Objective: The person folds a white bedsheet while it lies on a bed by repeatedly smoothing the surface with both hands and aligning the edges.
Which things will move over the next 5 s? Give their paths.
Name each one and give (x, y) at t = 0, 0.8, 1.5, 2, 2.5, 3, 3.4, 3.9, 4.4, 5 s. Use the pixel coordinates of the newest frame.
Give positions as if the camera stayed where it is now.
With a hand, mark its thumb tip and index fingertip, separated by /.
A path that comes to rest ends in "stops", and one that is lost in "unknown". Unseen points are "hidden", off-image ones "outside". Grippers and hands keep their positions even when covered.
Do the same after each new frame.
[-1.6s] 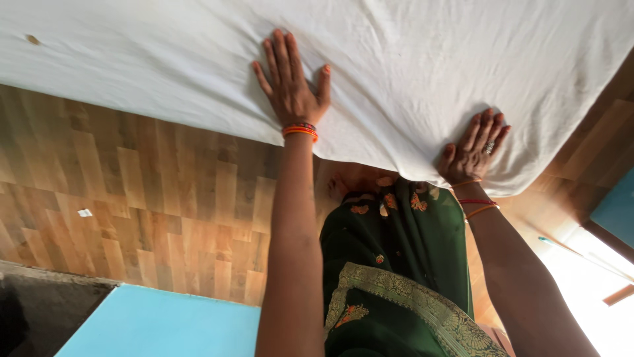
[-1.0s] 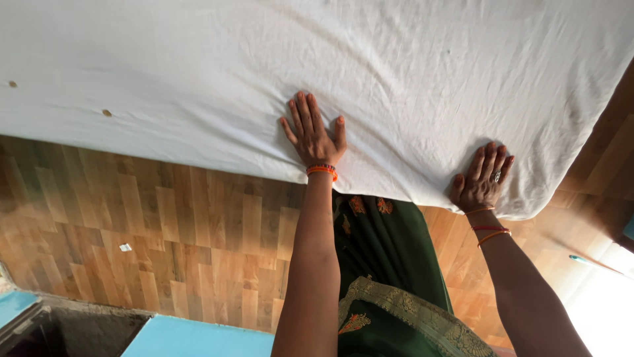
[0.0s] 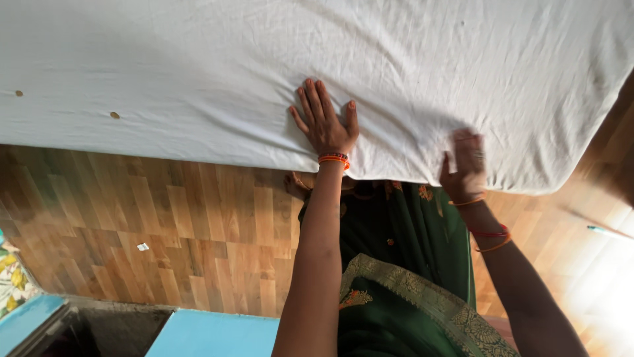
white bedsheet: (347, 74) (318, 85) (316, 86) (311, 88) (278, 86) (248, 70) (209, 58) (197, 57) (192, 38) (182, 45)
left hand: (351, 107)/(317, 86) (292, 174)/(293, 168) (291, 195)/(291, 186) (324, 185)/(323, 177) (313, 137)/(291, 111) (239, 113)/(214, 86) (149, 65)/(118, 42) (148, 67)/(118, 44) (142, 66)/(117, 45) (141, 66)/(116, 43)
right hand: (450, 152)/(456, 132) (365, 184)/(360, 174) (364, 195)/(363, 190) (396, 183)/(396, 178) (327, 116)/(347, 83) (323, 102)/(355, 76) (325, 104)/(354, 76) (324, 103)/(349, 76) (323, 104)/(349, 76) (323, 106)/(351, 81)

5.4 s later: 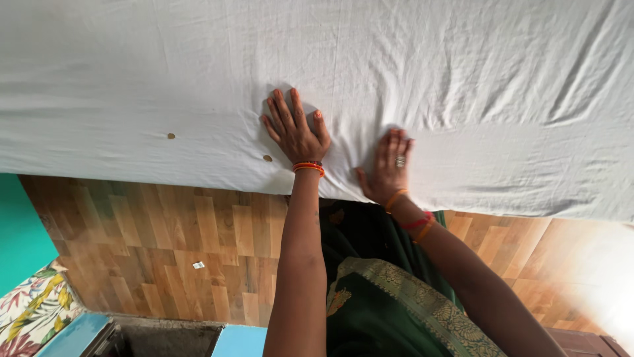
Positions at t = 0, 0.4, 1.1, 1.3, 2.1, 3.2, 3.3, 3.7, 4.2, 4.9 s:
white bedsheet: (342, 94) (314, 104) (287, 113) (285, 118) (290, 122) (219, 93) (212, 88) (201, 78) (188, 49) (177, 52)
left hand: (316, 111)/(292, 88) (313, 131)/(293, 108) (289, 193)/(290, 187) (289, 193)/(289, 191) (295, 209)/(293, 204) (187, 112)/(155, 86) (172, 101)/(140, 75) (167, 100)/(136, 76) stops
right hand: (358, 168)/(388, 134) (327, 170)/(346, 133) (332, 205)/(328, 187) (334, 202)/(330, 195) (329, 236)/(329, 236) (321, 142)/(335, 110) (322, 141)/(336, 110) (322, 142)/(338, 113) (321, 144)/(336, 114) (323, 148)/(339, 119)

